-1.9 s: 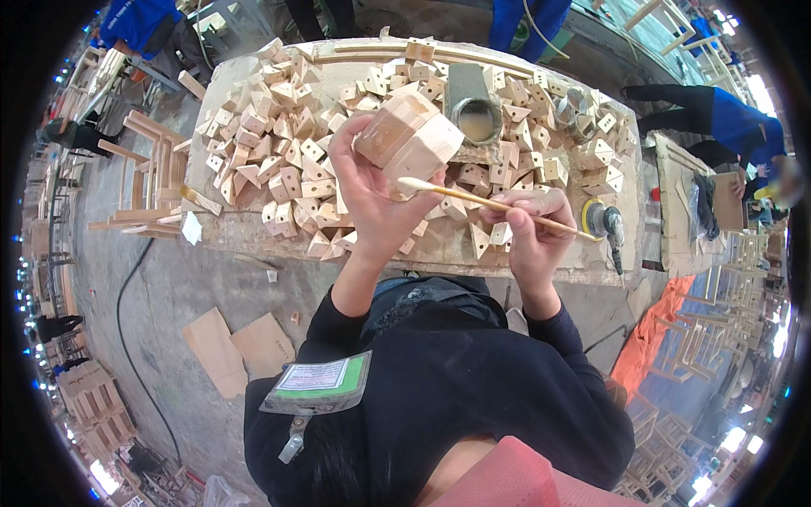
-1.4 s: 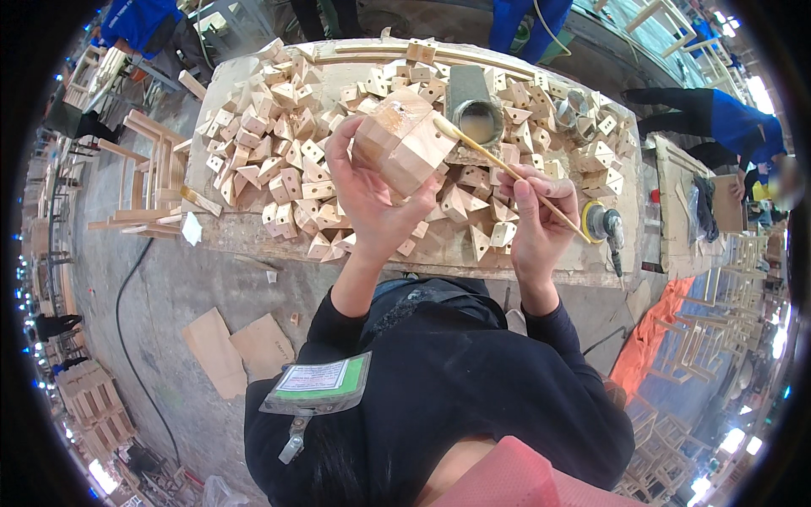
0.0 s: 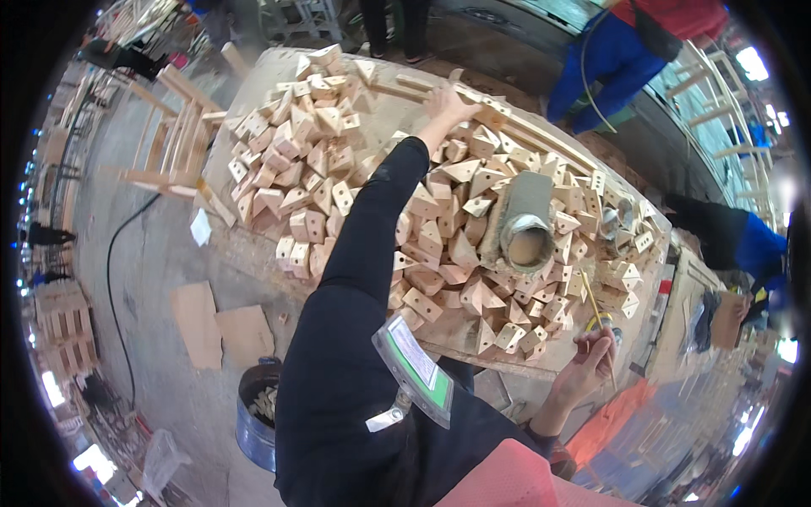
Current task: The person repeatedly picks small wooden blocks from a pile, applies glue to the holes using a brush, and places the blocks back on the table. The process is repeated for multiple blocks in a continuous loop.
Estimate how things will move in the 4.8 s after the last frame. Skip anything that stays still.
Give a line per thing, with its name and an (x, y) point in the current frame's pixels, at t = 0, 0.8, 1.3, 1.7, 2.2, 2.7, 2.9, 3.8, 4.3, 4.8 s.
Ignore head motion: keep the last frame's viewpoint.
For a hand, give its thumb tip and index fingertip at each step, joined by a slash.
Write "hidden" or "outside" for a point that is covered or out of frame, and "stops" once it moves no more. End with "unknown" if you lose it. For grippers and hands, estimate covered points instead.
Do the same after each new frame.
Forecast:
thin wooden glue brush: (598, 324) (429, 157) (430, 200) (509, 332) (558, 380) (520, 385) (546, 336) (557, 265) (560, 267) (567, 294)
triangular wooden block with holes: hidden (330, 143) (310, 218) (415, 286) (510, 324) (483, 334) (450, 334) (410, 262) (423, 257) (452, 250)
triangular wooden block with holes: hidden (425, 195) (425, 204) (474, 287) (544, 336) (510, 333) (477, 329) (436, 263) (451, 259) (480, 261)
left hand: (479, 107)/(443, 86) (315, 134)/(324, 124) (282, 230)/(303, 206) (386, 298)/(412, 253) (503, 349)/(506, 295) (475, 345)/(494, 318) (439, 344)/(463, 303) (401, 268)/(421, 236) (407, 250)/(437, 231) (431, 241)/(470, 235)
right hand: (606, 344)/(602, 331) (414, 203)/(415, 180) (418, 207)/(426, 180) (493, 310)/(495, 270) (526, 366)/(562, 338) (510, 362)/(536, 335) (565, 350)/(554, 310) (561, 265)/(555, 260) (568, 269)/(561, 265) (579, 297)/(569, 294)

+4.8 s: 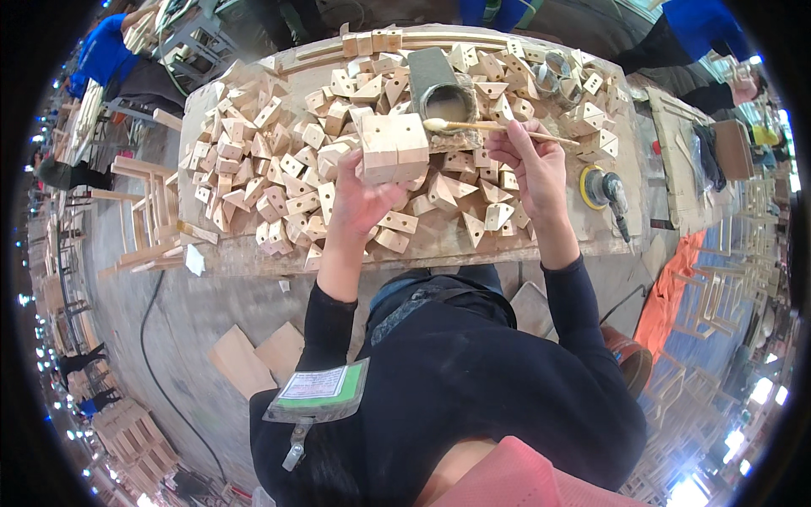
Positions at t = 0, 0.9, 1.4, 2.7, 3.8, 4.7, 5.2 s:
thin wooden glue brush: (502, 129) (500, 159) (502, 157) (468, 199) (469, 169) (651, 204) (639, 146)
triangular wooden block with holes: (379, 148) (380, 166) (378, 175) (347, 134) (329, 128) (321, 56) hidden
triangular wooden block with holes: (411, 146) (418, 159) (420, 167) (386, 154) (368, 148) (336, 52) hidden
left hand: (352, 145)/(392, 130) (339, 156)/(400, 130) (337, 160)/(416, 140) (411, 172)/(322, 122) (378, 180)/(293, 130) (349, 54)/(314, 54) (474, 51)/(465, 19)
right hand: (515, 125)/(506, 130) (512, 155)/(516, 156) (515, 158)/(521, 154) (472, 206)/(491, 198) (466, 181)/(484, 177) (651, 205)/(649, 195) (638, 146)/(633, 138)

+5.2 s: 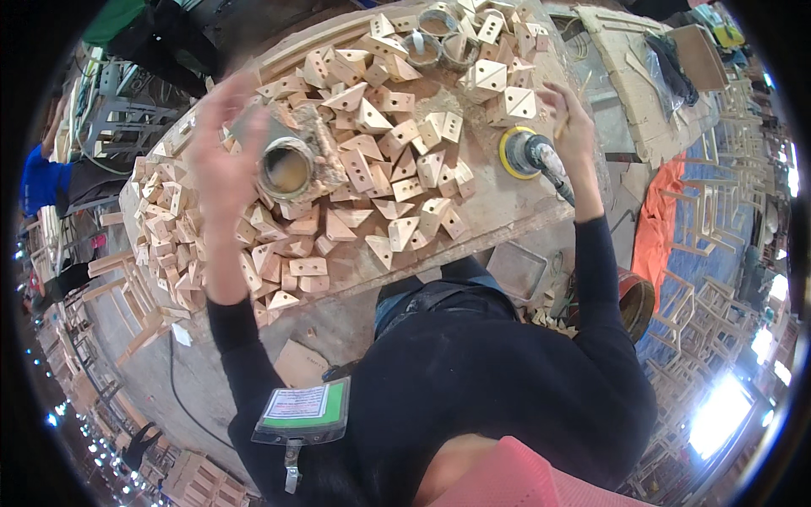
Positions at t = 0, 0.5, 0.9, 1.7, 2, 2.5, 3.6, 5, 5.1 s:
thin wooden glue brush: (561, 95) hidden hidden (554, 172) (538, 202) (530, 188) (560, 149) (575, 147) (573, 156)
triangular wooden block with holes: (398, 101) (407, 105) (428, 121) (482, 182) (483, 204) (500, 207) (501, 201) (499, 227) (481, 213)
triangular wooden block with holes: hidden (536, 32) (532, 33) (521, 161) (503, 188) (512, 209) (508, 206) (506, 213) (495, 217)
orbital sander with yellow pad: (530, 155) (530, 155) (530, 155) (530, 155) (530, 155) (530, 155) (535, 168) (542, 161) (544, 163)
left hand: (266, 110)/(243, 76) (386, 117)/(397, 91) (408, 142)/(402, 116) (456, 199)/(477, 183) (451, 216)/(475, 209) (487, 237)/(531, 217) (504, 221)/(497, 186) (516, 228)/(487, 189) (509, 226)/(475, 188)
right hand: (559, 97)/(552, 86) (534, 54)/(542, 41) (511, 43)/(525, 35) (525, 164)/(508, 132) (508, 201)/(481, 165) (511, 240)/(496, 200) (534, 173)/(543, 141) (539, 167)/(558, 139) (541, 168)/(563, 140)

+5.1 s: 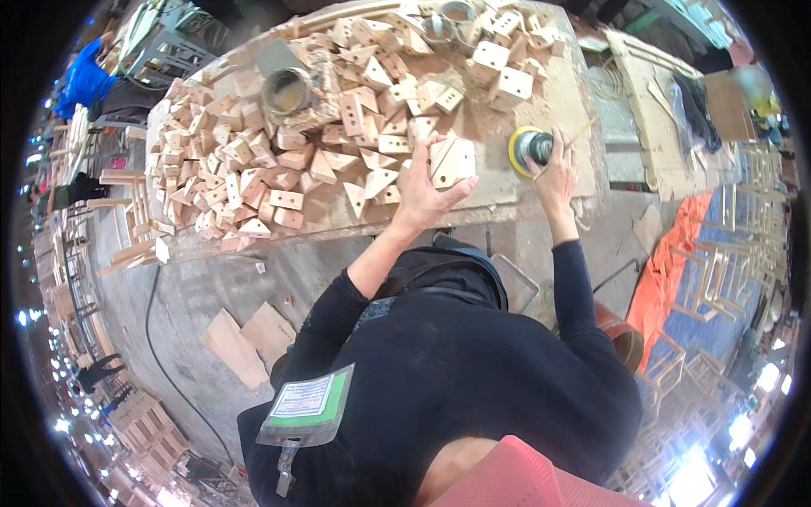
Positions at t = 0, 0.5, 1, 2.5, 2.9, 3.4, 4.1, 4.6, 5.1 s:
thin wooden glue brush: (565, 147) (429, 162) (351, 164) (334, 85) (337, 89) (343, 86) (279, 101) (268, 123) (265, 121)
triangular wooden block with holes: (445, 156) (371, 149) (282, 148) (220, 167) (217, 165) (227, 153) (223, 148) (216, 156) (215, 165)
triangular wooden block with holes: (460, 166) (388, 138) (304, 139) (233, 152) (233, 151) (245, 139) (246, 138) (238, 145) (236, 151)
left hand: (475, 180)/(449, 141) (363, 146)/(356, 118) (279, 174)/(266, 138) (203, 176)/(232, 139) (201, 171)/(229, 141) (210, 155)/(236, 131) (193, 157)/(244, 121) (187, 165)/(239, 127) (182, 163)/(245, 127)
right hand: (532, 154)/(557, 128) (403, 160)/(410, 124) (305, 169)/(329, 124) (315, 89)/(331, 87) (337, 86)/(341, 88) (344, 81)/(347, 82) (281, 97)/(290, 99) (271, 122)/(282, 118) (268, 119)/(280, 112)

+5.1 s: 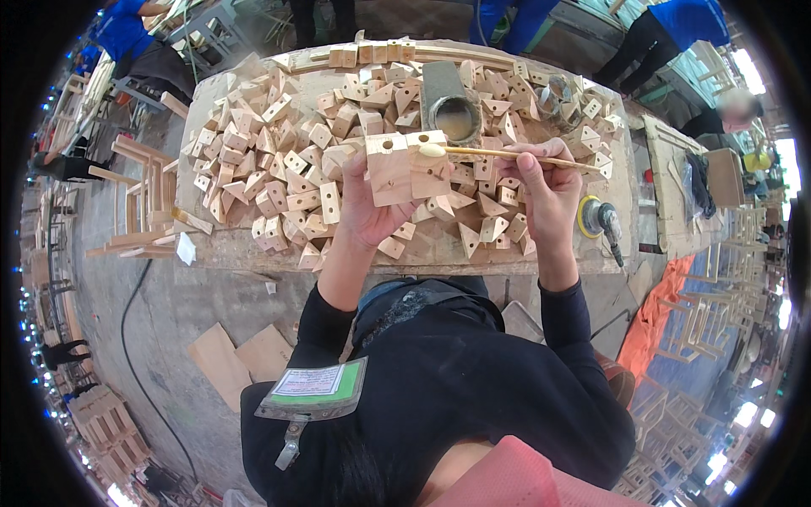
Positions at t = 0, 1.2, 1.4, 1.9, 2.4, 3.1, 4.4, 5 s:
thin wooden glue brush: (511, 155) (510, 187) (491, 199) (505, 180) (506, 167) (495, 174) (565, 172) (644, 231)
triangular wooden block with holes: (389, 169) (387, 130) (384, 124) (378, 122) (378, 125) (371, 119) (307, 60) hidden
triangular wooden block with holes: (428, 164) (419, 155) (420, 149) (414, 144) (413, 147) (404, 140) (321, 58) hidden
left hand: (350, 148)/(430, 140) (441, 176)/(366, 116) (438, 173)/(359, 114) (427, 170)/(352, 109) (419, 175)/(349, 116) (404, 167)/(341, 113) (303, 57)/(289, 52) (429, 118)/(439, 97)
right hand: (523, 156)/(531, 155) (510, 198)/(529, 195) (494, 211)/(514, 206) (521, 188)/(527, 190) (509, 178)/(523, 177) (491, 184)/(503, 186) (566, 181)/(570, 187) (647, 227)/(639, 215)

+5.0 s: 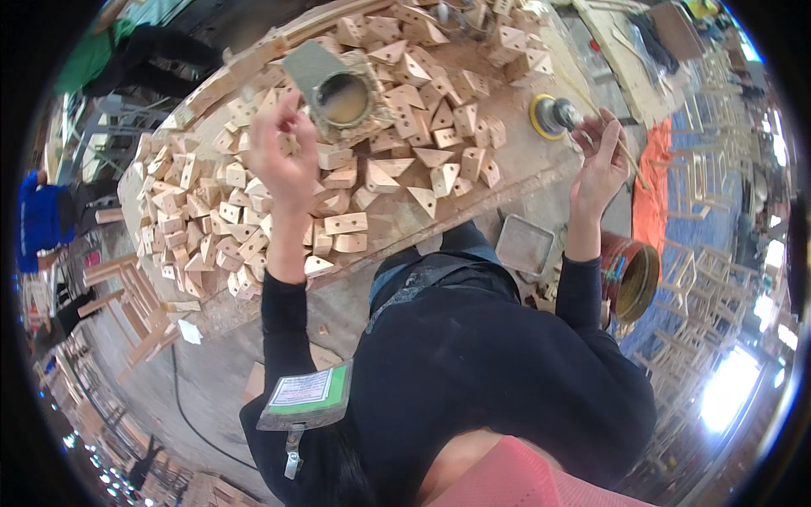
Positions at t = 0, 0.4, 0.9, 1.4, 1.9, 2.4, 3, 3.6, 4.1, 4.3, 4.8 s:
thin wooden glue brush: (611, 129) (621, 133) (611, 127) (600, 122) (588, 116) (555, 120) (478, 130) (415, 178) (415, 84) (401, 82) (402, 88)
triangular wooden block with holes: hidden (466, 117) (464, 120) (471, 120) (541, 106) (487, 118) (387, 157) (348, 217) (300, 204) (294, 208) (286, 203)
triangular wooden block with holes: hidden hidden (541, 34) (563, 55) (563, 107) (516, 114) (411, 132) (357, 197) (310, 183) (304, 187) (302, 180)
left hand: (309, 120)/(305, 94) (474, 133)/(464, 119) (465, 132)/(457, 122) (480, 126)/(457, 113) (549, 117)/(525, 92) (517, 144)/(472, 105) (410, 172)/(368, 144) (337, 232)/(344, 187) (289, 216)/(301, 177) (285, 217)/(295, 178) (272, 213)/(285, 174)
right hand: (613, 126)/(599, 112) (627, 123)/(610, 108) (549, 54)/(537, 31) (564, 62)/(569, 48) (567, 112)/(567, 99) (522, 126)/(515, 99) (428, 164)/(424, 117) (395, 195)/(372, 163) (400, 89)/(397, 85) (391, 87)/(395, 86) (408, 82)/(403, 84)

